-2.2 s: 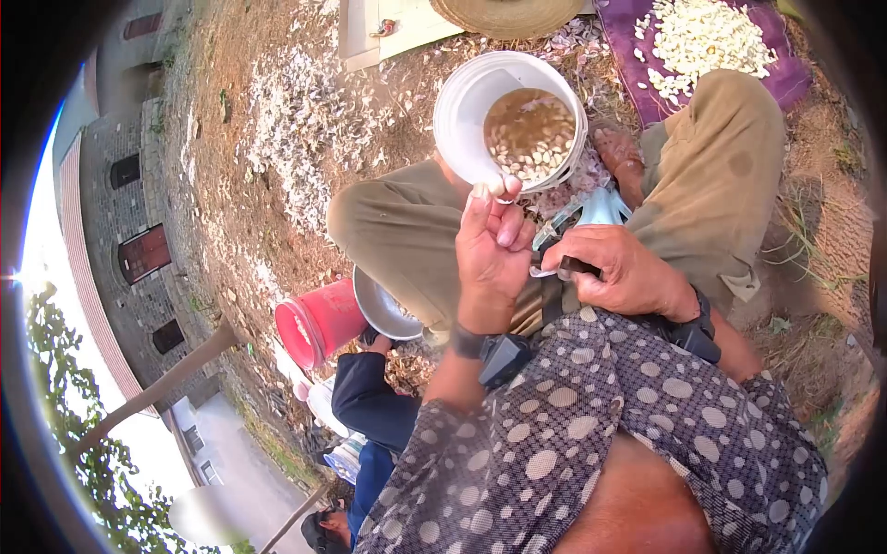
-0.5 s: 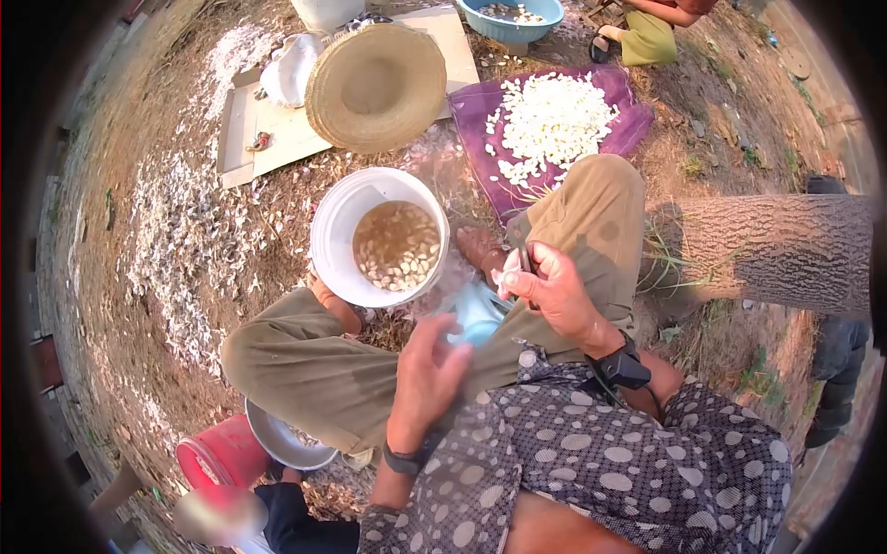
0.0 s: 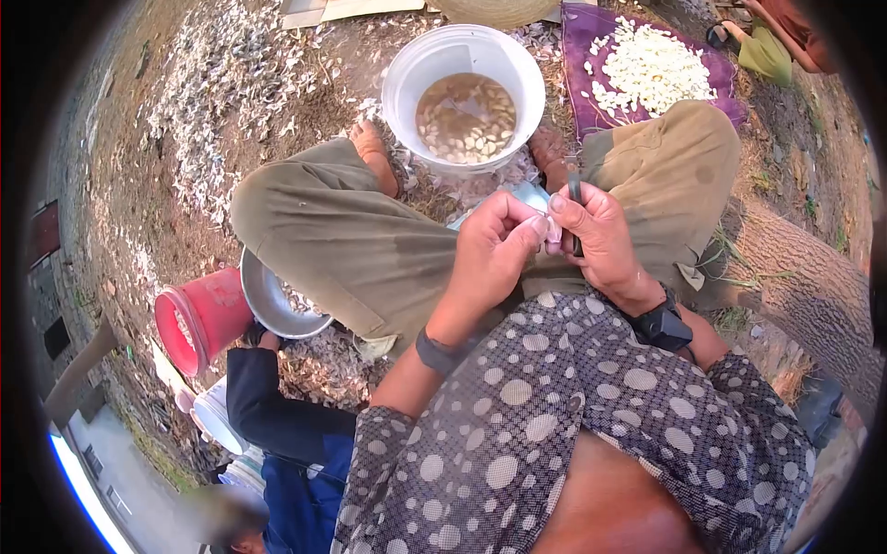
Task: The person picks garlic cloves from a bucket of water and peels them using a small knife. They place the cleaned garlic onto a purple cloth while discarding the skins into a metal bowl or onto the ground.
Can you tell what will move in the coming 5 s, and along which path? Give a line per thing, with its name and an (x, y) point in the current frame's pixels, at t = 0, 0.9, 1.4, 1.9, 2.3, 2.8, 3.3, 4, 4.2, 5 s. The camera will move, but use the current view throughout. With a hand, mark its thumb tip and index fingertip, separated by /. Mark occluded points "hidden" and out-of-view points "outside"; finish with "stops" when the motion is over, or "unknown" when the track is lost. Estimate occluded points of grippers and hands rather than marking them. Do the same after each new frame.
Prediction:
small black tweezer-like peeling knife: (575, 215) (537, 223) (584, 189) (543, 205) (557, 206) (555, 206) (568, 187) (567, 215) (563, 215) (552, 215)
garlic clove: (549, 226) (507, 217) (493, 229) (486, 223) (506, 227) (493, 226) (480, 225) (501, 236) stops
left hand: (541, 218)/(535, 219) (511, 223)/(504, 202) (496, 239)/(499, 213) (485, 233)/(488, 205) (500, 234)/(508, 203) (501, 241)/(514, 203) (481, 231)/(485, 204) (503, 240)/(499, 222) stops
right hand: (557, 197)/(554, 212) (533, 188)/(516, 204) (597, 173)/(569, 182) (552, 193)/(512, 189) (559, 197)/(528, 206) (554, 196)/(530, 210) (575, 177)/(547, 187) (561, 211)/(540, 209) (560, 209)/(537, 209) (534, 217)/(526, 222)

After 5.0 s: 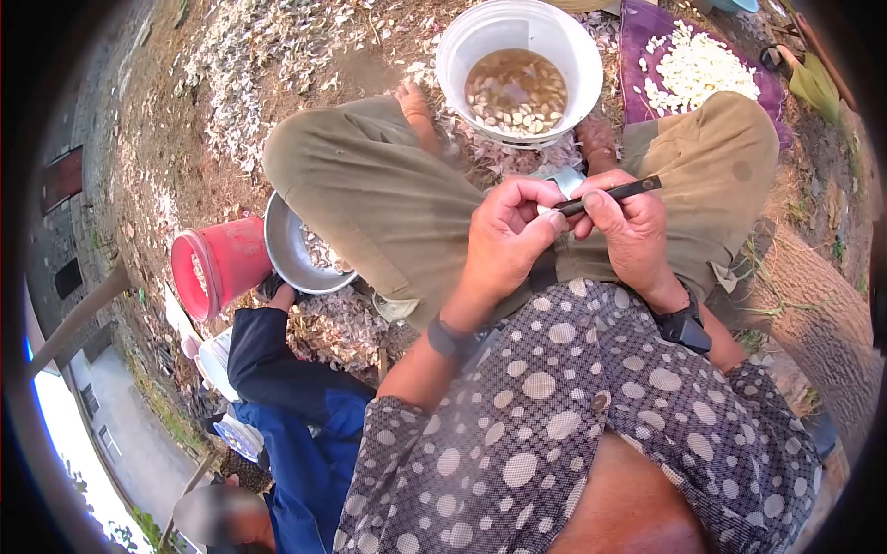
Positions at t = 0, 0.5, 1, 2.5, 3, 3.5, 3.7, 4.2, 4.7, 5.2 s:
small black tweezer-like peeling knife: (606, 195) (688, 173) (705, 203) (656, 149) (642, 174) (673, 144) (676, 133) (665, 123) (623, 145) (575, 163)
garlic clove: (546, 212) (563, 180) hidden hidden hidden hidden hidden hidden hidden hidden
garlic clove: hidden hidden hidden hidden hidden hidden hidden hidden (503, 81) (520, 166)
left hand: (556, 215)/(554, 191) (567, 184)/(564, 166) (780, 70)/(766, 69) (525, 69)/(514, 66) (512, 92)/(511, 95) (536, 99)/(541, 99) (546, 105)/(552, 105) (518, 81)/(519, 81) (504, 86)/(511, 70) (524, 172)/(519, 158)
right hand: (588, 194)/(578, 198) (688, 161)/(666, 167) (702, 198)/(696, 204) (648, 145)/(637, 146) (641, 163)/(628, 180) (671, 137)/(653, 151) (674, 126)/(654, 139) (670, 114)/(648, 126) (625, 128)/(607, 144) (564, 158)/(560, 167)

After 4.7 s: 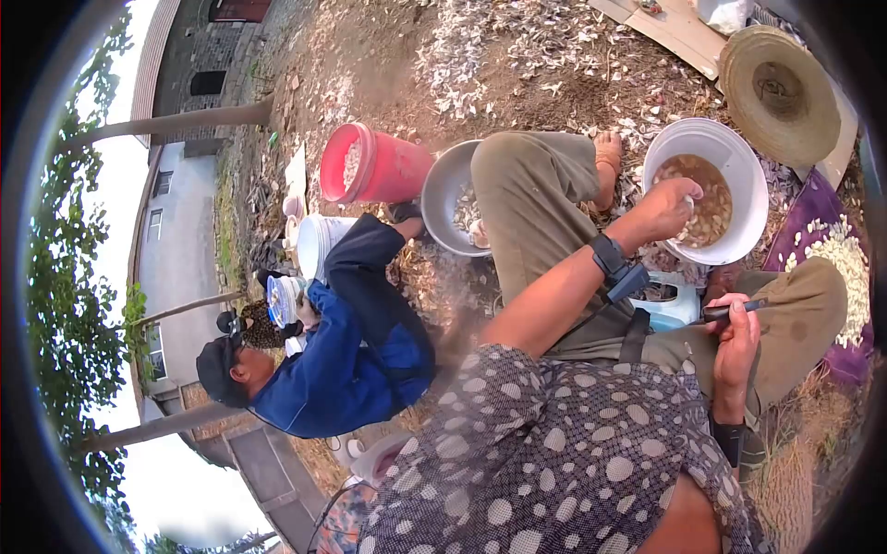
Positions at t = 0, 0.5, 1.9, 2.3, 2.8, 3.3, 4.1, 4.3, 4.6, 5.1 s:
small black tweezer-like peeling knife: (733, 309) (696, 301) (705, 322) (700, 317) (696, 319) (699, 319) (725, 311) (705, 319) (701, 319) (698, 312)
garlic clove: (689, 202) (663, 278) (655, 305) (654, 307) (651, 309) (655, 316) (650, 291) (656, 294) (657, 305) (657, 309)
left hand: (687, 207)/(699, 197) (663, 284)/(666, 272) (650, 305)/(667, 295) (647, 305)/(660, 293) (642, 310)/(653, 299) (647, 315)/(663, 307) (649, 291)/(654, 282) (655, 297)/(657, 285) (656, 307)/(658, 299) (654, 311)/(659, 299)
right hand: (742, 298)/(724, 300) (692, 293)/(686, 296) (698, 323)/(691, 306) (698, 315)/(688, 302) (697, 317)/(686, 305) (707, 314)/(693, 310) (728, 306)/(713, 300) (704, 312)/(697, 305) (698, 313)/(693, 303) (707, 307)/(691, 306)

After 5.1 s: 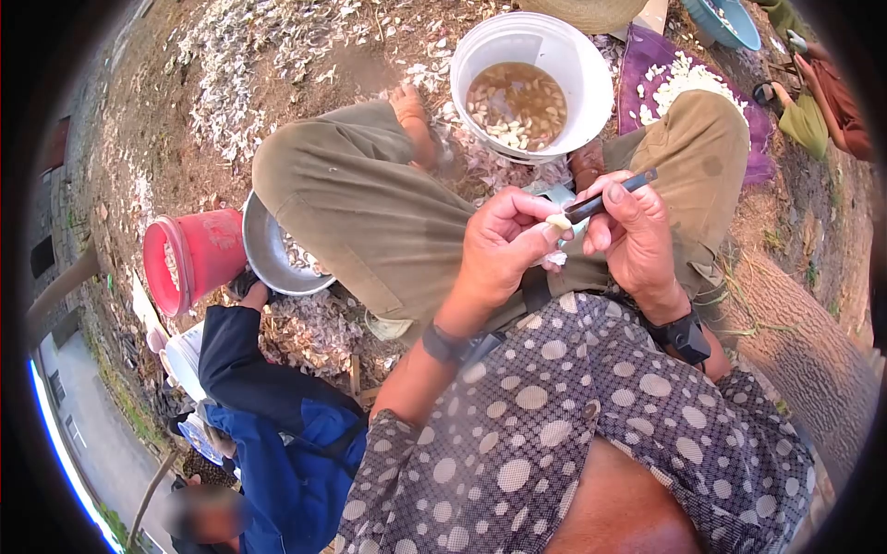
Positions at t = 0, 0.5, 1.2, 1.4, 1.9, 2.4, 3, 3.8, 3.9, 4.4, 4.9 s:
small black tweezer-like peeling knife: (610, 197) (613, 198) (664, 182) (656, 197) (658, 202) (641, 192) (648, 198) (640, 198) (638, 193) (631, 205) (677, 216)
garlic clove: (559, 222) (554, 212) (555, 197) (578, 196) (595, 200) (586, 204) (580, 201) (576, 211) (580, 216) (650, 162) hidden
left hand: (556, 226)/(553, 209) (550, 218)/(551, 193) (554, 196)/(554, 184) (577, 193)/(571, 182) (595, 202)/(585, 192) (586, 212)/(575, 198) (578, 202)/(573, 190) (575, 210)/(569, 200) (574, 215)/(573, 206) (652, 156)/(645, 145) (731, 120)/(722, 114)
right hand: (619, 185)/(597, 195) (599, 196)/(591, 191) (661, 175)/(647, 173) (647, 196)/(638, 192) (649, 203)/(639, 186) (649, 187)/(625, 183) (643, 200)/(631, 184) (634, 198)/(620, 188) (638, 191)/(622, 187) (628, 199)/(619, 212) (677, 209)/(667, 216)

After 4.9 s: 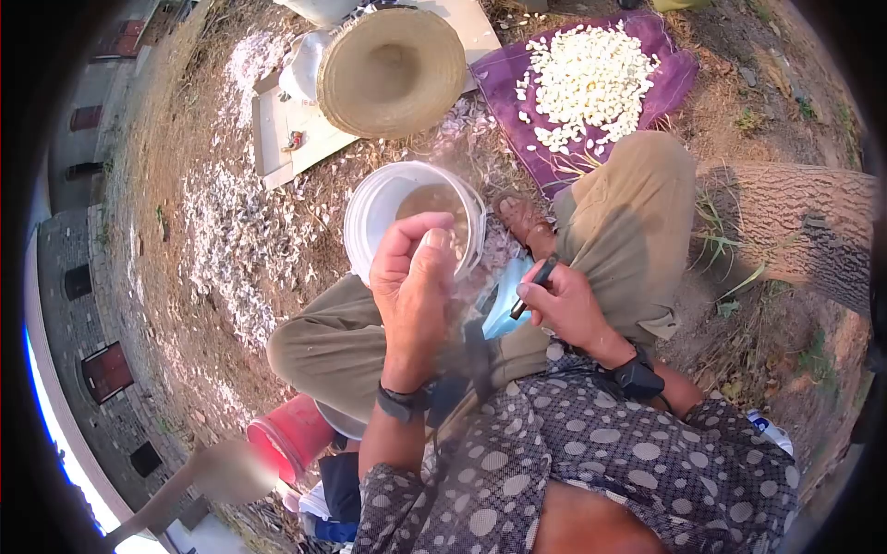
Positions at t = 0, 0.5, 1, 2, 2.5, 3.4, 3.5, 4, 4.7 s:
small black tweezer-like peeling knife: (534, 287) (499, 285) (636, 253) (556, 228) (549, 228) (547, 230) (541, 230) (522, 248) (452, 316)
handful of unpeeled garlic cloves: hidden hidden hidden hidden hidden hidden hidden (389, 243) (390, 312)
left hand: (437, 233)/(445, 218) (404, 278)/(392, 264) (434, 198)/(432, 199) (455, 213)/(453, 216) (465, 237)/(467, 231) (465, 249)/(469, 245) (459, 243)/(461, 238) (387, 238)/(388, 231) (378, 307)/(389, 301)
right hand: (525, 284)/(527, 291) (491, 283)/(493, 287) (643, 234)/(638, 247) (560, 216)/(559, 231) (553, 216)/(552, 228) (551, 223)/(549, 229) (548, 222)/(545, 226) (522, 247)/(512, 243) (442, 317)/(445, 317)

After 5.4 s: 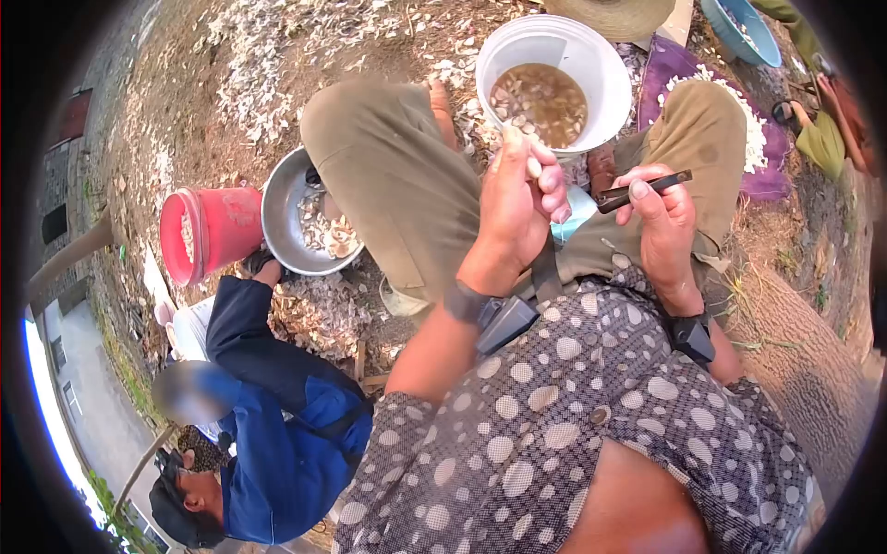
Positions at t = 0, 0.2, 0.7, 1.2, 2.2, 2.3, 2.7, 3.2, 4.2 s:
small black tweezer-like peeling knife: (643, 190) (676, 197) (637, 201) (642, 203) (650, 208) (644, 205) (637, 201) (639, 215) (746, 227)
handful of unpeeled garlic cloves: (535, 168) (554, 171) (580, 181) (604, 181) (612, 182) (601, 182) (586, 190) (590, 195) (644, 188)
garlic clove: (534, 166) (554, 168) (595, 185) hidden hidden hidden hidden hidden hidden
garlic clove: hidden hidden hidden hidden (615, 180) (609, 178) (597, 185) (612, 199) hidden
left hand: (510, 131)/(545, 161) (533, 149)/(561, 161) (581, 168)/(585, 181) (608, 169)/(613, 185) (620, 175)/(637, 169) (612, 173)/(637, 164) (597, 180)/(605, 179) (598, 180)/(598, 194) (649, 172)/(650, 170)
right hand: (638, 183)/(629, 183) (675, 184)/(657, 183) (601, 202)/(607, 178) (702, 216)/(712, 213) (625, 205)/(629, 188) (617, 199)/(624, 182) (607, 199)/(611, 188) (613, 206)/(619, 187) (737, 209)/(740, 196)

